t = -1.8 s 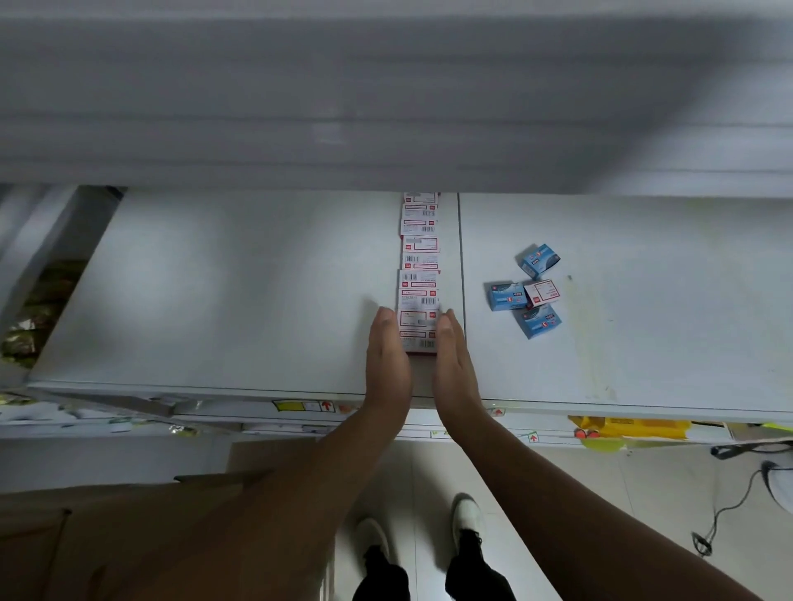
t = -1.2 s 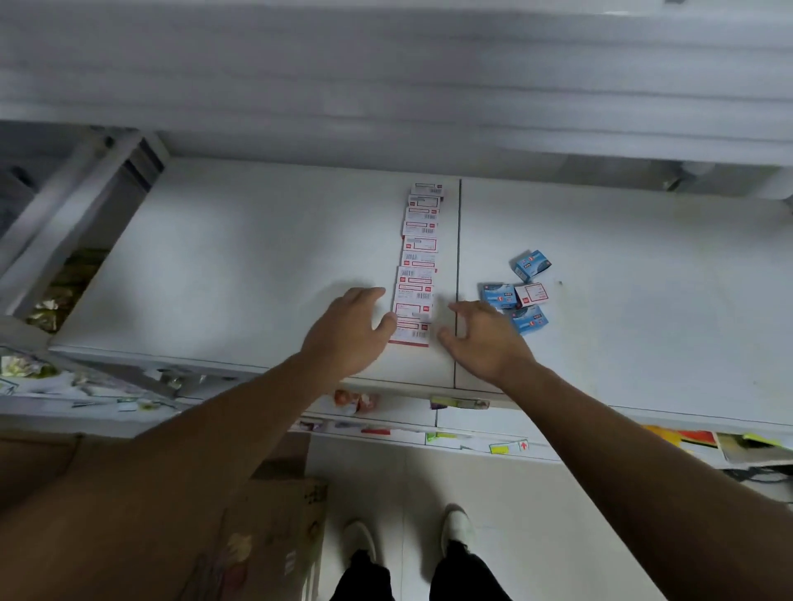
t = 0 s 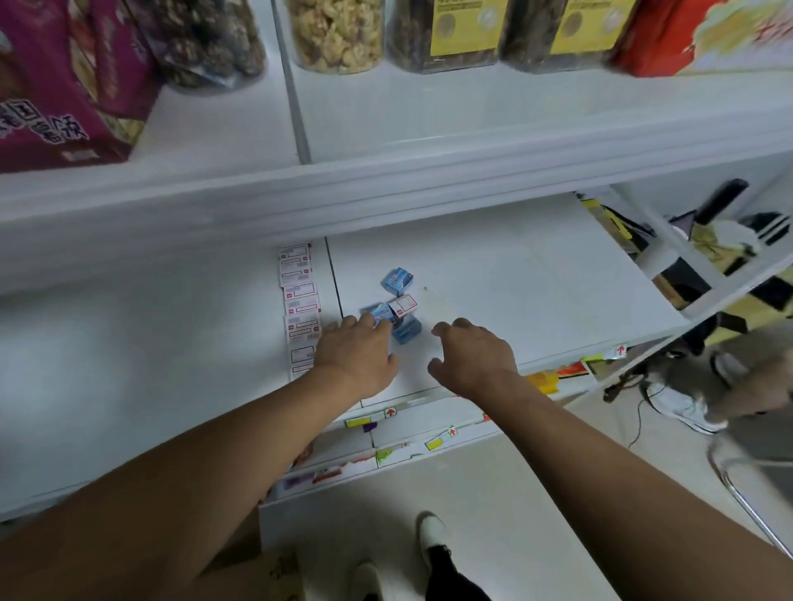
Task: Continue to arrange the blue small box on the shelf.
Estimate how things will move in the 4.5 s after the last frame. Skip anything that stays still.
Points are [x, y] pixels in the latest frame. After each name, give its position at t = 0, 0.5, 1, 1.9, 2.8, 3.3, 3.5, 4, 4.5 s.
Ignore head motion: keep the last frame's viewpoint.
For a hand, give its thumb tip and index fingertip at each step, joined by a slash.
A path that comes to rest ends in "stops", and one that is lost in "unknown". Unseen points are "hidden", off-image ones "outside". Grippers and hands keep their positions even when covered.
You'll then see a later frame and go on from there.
small blue box: [378, 312] [378, 312] [378, 312] [378, 312] [382, 314] [372, 326] [362, 326] [363, 358] [375, 366]
small blue box: [406, 330] [406, 330] [406, 330] [406, 330] [424, 341] [446, 342] [447, 338] [440, 361] [438, 373]
left hand: [395, 352]/[382, 325] [373, 360]/[364, 331] [371, 362]/[361, 338] [407, 361]/[385, 348] [381, 328]/[372, 300] [367, 333]/[361, 313] [361, 334]/[353, 315] [359, 368]/[353, 363] [373, 378]/[363, 360]
right hand: [433, 357]/[436, 328] [422, 365]/[426, 331] [428, 365]/[427, 330] [430, 352]/[415, 318] [428, 350]/[411, 324] [461, 344]/[435, 322] [459, 339]/[434, 318] [453, 364]/[424, 345] [454, 372]/[420, 356]

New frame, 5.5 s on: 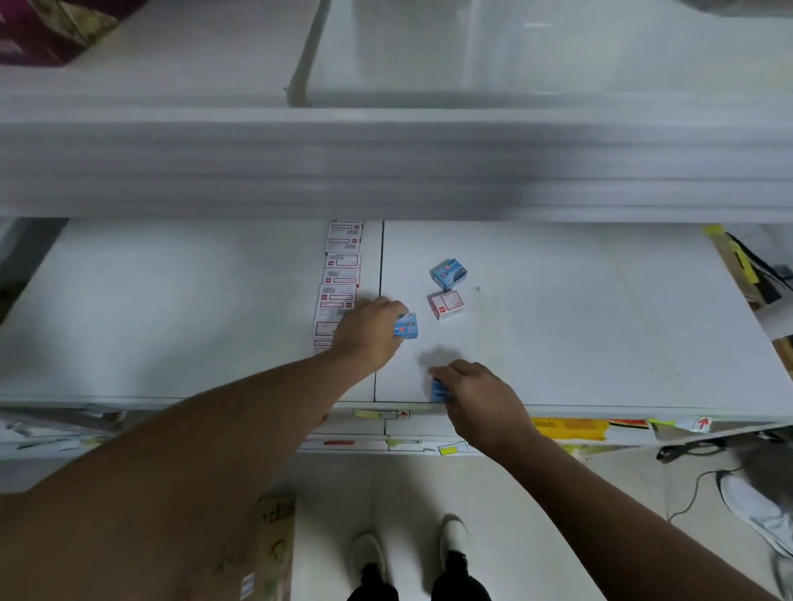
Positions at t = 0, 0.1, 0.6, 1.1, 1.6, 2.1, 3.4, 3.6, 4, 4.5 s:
small blue box: [405, 326] [407, 329] [402, 330] [402, 330] [402, 330] [401, 311] [403, 303] stops
small blue box: [440, 389] [439, 387] [408, 369] [408, 365] [407, 360] [404, 334] [405, 325] stops
left hand: [399, 334]/[403, 309] [400, 338]/[406, 312] [361, 355]/[367, 327] [372, 380]/[372, 355] [383, 352]/[383, 344] [379, 323]/[396, 321] [435, 357]/[406, 325] [449, 381]/[425, 347] [431, 448]/[409, 386] [481, 453]/[451, 401]
right hand: [453, 398]/[434, 367] [450, 395]/[432, 365] [416, 379]/[403, 346] [431, 370]/[435, 341] [424, 364]/[427, 346] [425, 328]/[409, 325] [493, 371]/[485, 332] [495, 402]/[493, 350] [480, 451]/[486, 391] [528, 463]/[532, 392]

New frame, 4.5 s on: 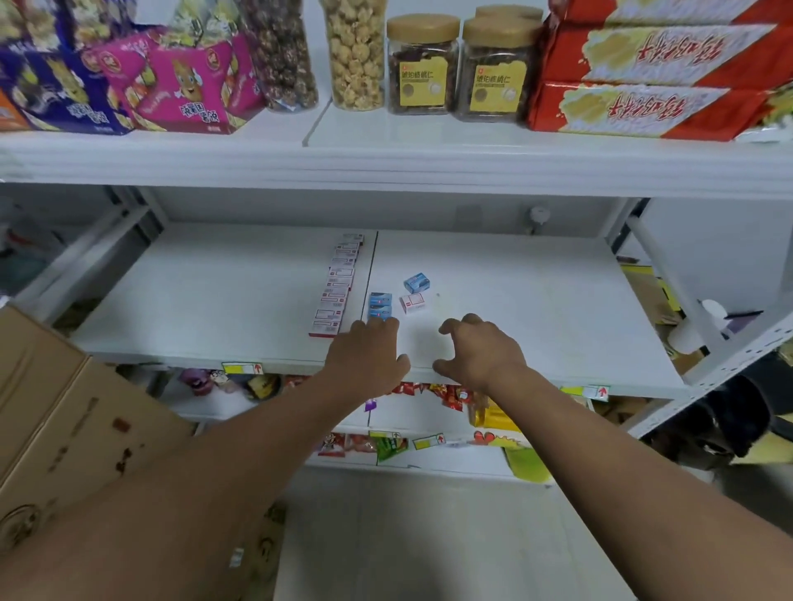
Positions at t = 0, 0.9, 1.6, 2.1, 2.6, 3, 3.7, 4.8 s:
small white box with red markings: [413, 302] [413, 302] [413, 302] [413, 302] [413, 302] [419, 309] [399, 327] [376, 327]
small blue box: [416, 284] [416, 284] [416, 284] [416, 284] [416, 284] [416, 284] [418, 289] [431, 317]
left hand: [405, 354]/[391, 328] [436, 345]/[419, 323] [416, 318]/[405, 298] [430, 320]/[415, 301] [424, 306]/[407, 286] [415, 305]/[408, 299] [401, 331]/[392, 311] [374, 331]/[367, 311]
right hand: [434, 361]/[441, 324] [477, 352]/[466, 321] [456, 328]/[445, 304] [457, 317]/[445, 299] [464, 313]/[454, 297] [444, 289]/[436, 276] [425, 293]/[421, 284] [444, 324]/[427, 307]

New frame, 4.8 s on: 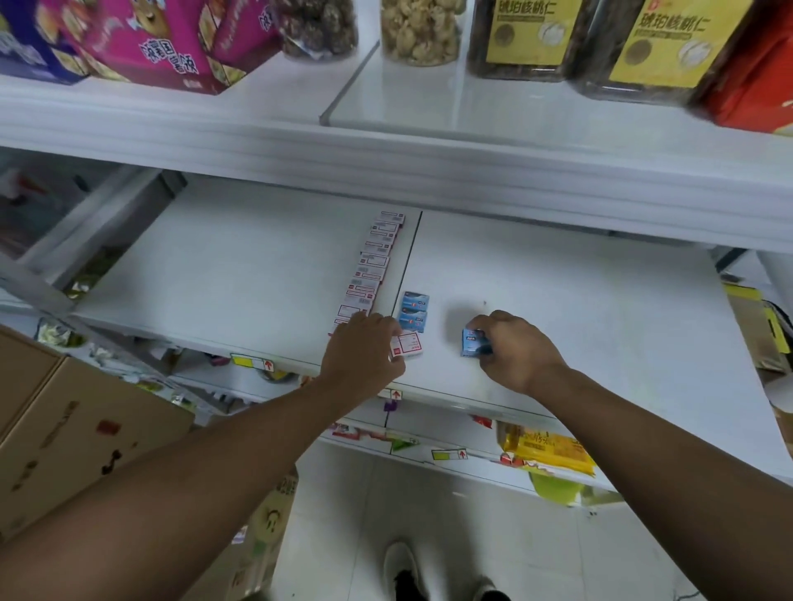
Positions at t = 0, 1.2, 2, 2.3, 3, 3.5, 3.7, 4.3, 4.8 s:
small white box with red markings: [405, 346] [400, 422] [369, 417] [377, 395] [392, 349] [401, 338] stops
small blue box: [475, 342] [484, 430] [444, 426] [449, 405] [440, 383] [420, 382] [419, 374] [394, 366] [395, 363]
left hand: [402, 356]/[397, 327] [402, 441]/[390, 409] [363, 434]/[363, 399] [376, 408]/[372, 377] [383, 355]/[389, 332] [392, 343]/[400, 324] [394, 348]/[399, 325] [360, 363]/[365, 348] [370, 344]/[365, 328]
right hand: [490, 356]/[471, 330] [503, 445]/[481, 411] [453, 440]/[442, 405] [459, 417]/[446, 388] [451, 394]/[437, 369] [428, 396]/[422, 368] [426, 386]/[419, 359] [399, 380]/[398, 347] [420, 360]/[432, 345]

